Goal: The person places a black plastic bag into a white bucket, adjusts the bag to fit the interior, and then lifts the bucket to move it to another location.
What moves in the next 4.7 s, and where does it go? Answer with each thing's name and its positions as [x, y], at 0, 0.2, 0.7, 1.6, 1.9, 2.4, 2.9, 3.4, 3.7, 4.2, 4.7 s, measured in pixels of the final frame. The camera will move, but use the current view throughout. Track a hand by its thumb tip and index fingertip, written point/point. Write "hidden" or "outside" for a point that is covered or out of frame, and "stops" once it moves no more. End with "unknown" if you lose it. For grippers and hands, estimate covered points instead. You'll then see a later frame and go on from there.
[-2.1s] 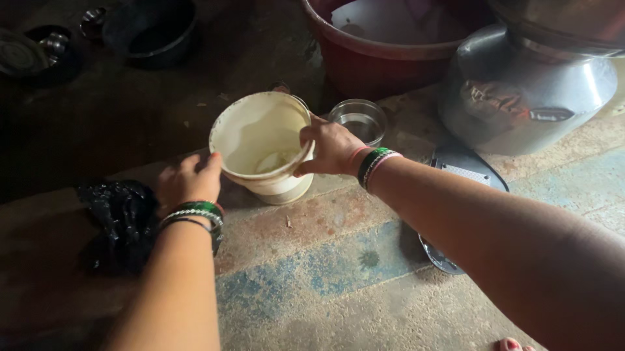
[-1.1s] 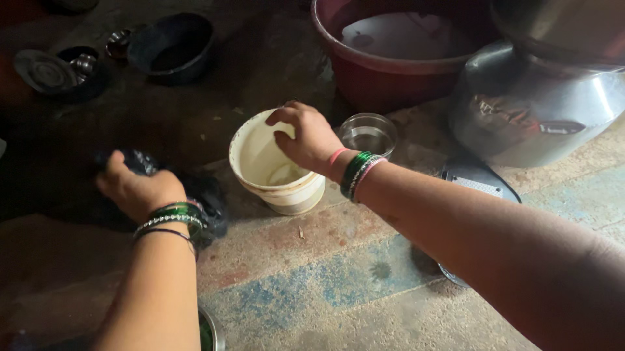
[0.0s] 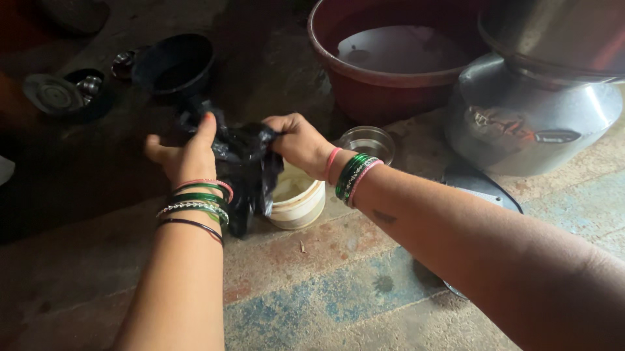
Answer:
black plastic bag: [237, 166] [228, 151] [249, 129] [256, 117] [281, 113] [283, 146] [278, 127] [270, 130] [264, 136] [261, 138] [270, 144]
left hand: [204, 117]/[157, 130] [196, 128]/[166, 115] [233, 120]/[201, 79] [195, 90]/[186, 82] [241, 111]/[226, 103] [267, 135]/[262, 112] [210, 122]/[205, 114] [229, 142]/[228, 139] [213, 151]/[201, 146] [196, 140]/[193, 141] [218, 175]/[168, 161]
right hand: [264, 145]/[256, 148] [266, 156]/[254, 157] [282, 75]/[267, 108] [305, 51]/[299, 45] [318, 54]/[314, 44] [267, 85]/[249, 102] [298, 85]/[291, 73] [319, 89]/[310, 79] [332, 108]/[325, 100] [333, 103]/[334, 87] [351, 114]/[365, 103]

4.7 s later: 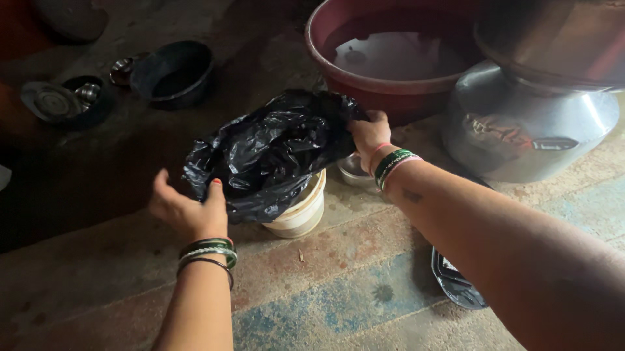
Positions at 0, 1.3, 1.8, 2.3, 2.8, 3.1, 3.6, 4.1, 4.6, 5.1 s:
black plastic bag: [269, 153] [279, 170] [282, 174] [283, 170] [286, 171] [283, 175] [284, 168] [279, 172] [284, 174] [273, 162]
left hand: [216, 185]/[166, 172] [272, 200]/[231, 158] [241, 167]/[228, 163] [233, 166]/[217, 162] [283, 199]/[251, 154] [281, 205]/[239, 159] [297, 202]/[280, 171] [299, 234]/[285, 198] [247, 194]/[213, 186] [219, 196]/[202, 183]
right hand: [349, 122]/[363, 112] [296, 162]/[298, 124] [302, 139]/[304, 134] [304, 132]/[290, 116] [288, 161]/[295, 121] [293, 171]/[303, 133] [313, 130]/[315, 131] [306, 193]/[290, 175] [321, 129]/[326, 108] [330, 108]/[327, 107]

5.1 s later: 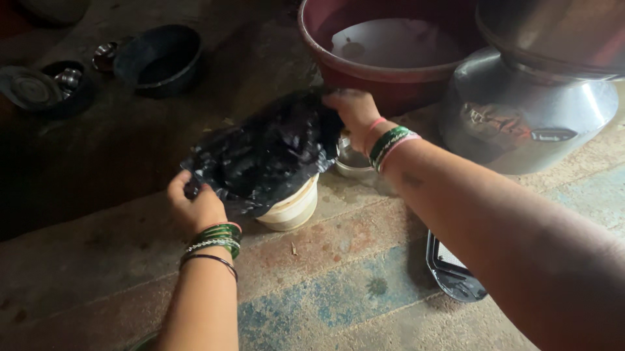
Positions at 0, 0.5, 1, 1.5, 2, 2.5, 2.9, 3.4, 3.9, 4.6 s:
black plastic bag: [264, 153] [251, 138] [247, 147] [260, 152] [267, 162] [266, 164] [262, 173] [268, 176] stops
left hand: [207, 188]/[190, 175] [176, 170]/[159, 159] [213, 178]/[180, 154] [219, 192]/[192, 181] [264, 181]/[251, 140] [269, 203]/[260, 161] [279, 209]/[269, 205] [226, 170]/[229, 161] [226, 176]/[208, 151] [200, 154]/[197, 157]
right hand: [324, 96]/[320, 95] [314, 94]/[317, 76] [271, 139]/[245, 133] [295, 184]/[293, 184] [270, 144]/[253, 141] [299, 187]/[295, 184] [298, 198]/[296, 196] [274, 142]/[264, 142] [294, 131]/[293, 116] [290, 109]/[292, 106]

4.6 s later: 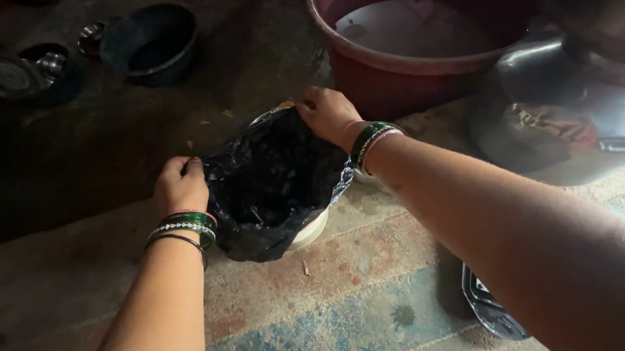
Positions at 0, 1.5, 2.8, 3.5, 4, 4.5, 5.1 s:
black plastic bag: [273, 185] [288, 195] [284, 207] stops
left hand: [196, 158]/[192, 162] [232, 194]/[206, 182] [296, 268]/[214, 223] [252, 282]/[197, 246] [196, 267]/[220, 270] [249, 289]/[243, 280] [206, 241]/[214, 235]
right hand: [299, 106]/[302, 102] [302, 141]/[306, 136] [342, 225]/[320, 139] [348, 152]/[343, 146] [342, 171]/[334, 192] [345, 154]/[345, 146] [350, 156]/[342, 168]

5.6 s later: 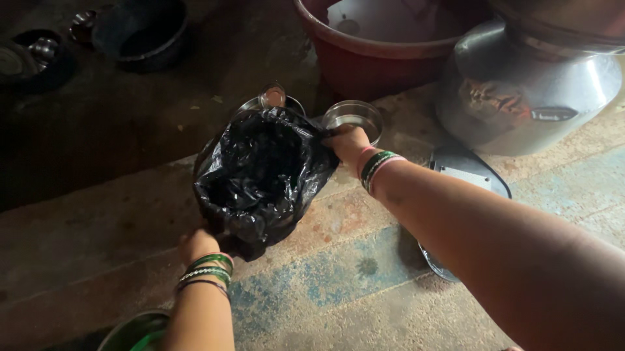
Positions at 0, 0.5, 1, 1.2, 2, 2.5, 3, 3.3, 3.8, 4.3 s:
white plastic bucket: [296, 213] [296, 213] [282, 206] [277, 204] [256, 194] [240, 166] [243, 175] [248, 179] hidden hidden
black plastic bag: [262, 178] [260, 177] [258, 178] [256, 180] [257, 189] [239, 162] [244, 174] [252, 175] [258, 182] [251, 167]
left hand: [200, 225]/[194, 224] [189, 183]/[187, 176] [177, 176]/[183, 174] [185, 155]/[189, 152] [196, 167]/[202, 180] [187, 182]/[194, 198] [186, 185]/[190, 199] [191, 179]/[197, 194] [240, 163]/[236, 149] [246, 184]/[243, 169]
right hand: [322, 139]/[321, 134] [294, 118]/[297, 101] [302, 114]/[307, 119] [290, 118]/[288, 106] [279, 114]/[280, 106] [288, 120]/[286, 140] [303, 137]/[297, 138] [327, 165]/[323, 163] [253, 146]/[244, 148] [267, 182]/[267, 178]

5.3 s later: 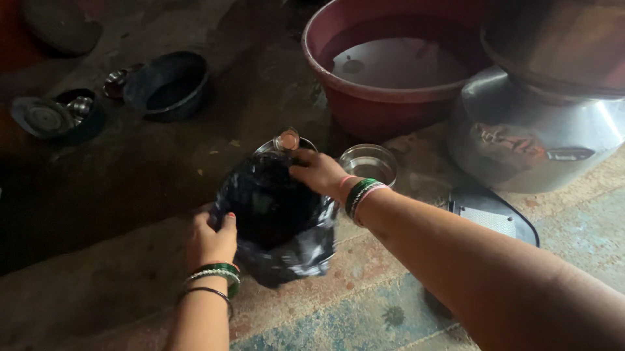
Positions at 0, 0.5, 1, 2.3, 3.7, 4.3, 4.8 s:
white plastic bucket: [276, 219] [299, 255] [314, 261] stops
black plastic bag: [275, 216] [299, 220] [303, 220] [293, 224] [289, 218] [269, 220] [268, 217]
left hand: [232, 218]/[214, 218] [240, 211]/[224, 204] [228, 221]/[222, 230] [228, 220]/[228, 221] [308, 268]/[273, 250] [229, 294]/[248, 292] [268, 280]/[269, 274]
right hand: [292, 171]/[291, 154] [326, 152]/[331, 155] [328, 156]/[327, 162] [337, 197]/[335, 183] [345, 197]/[341, 213] [324, 205]/[319, 213] [332, 209]/[336, 202]

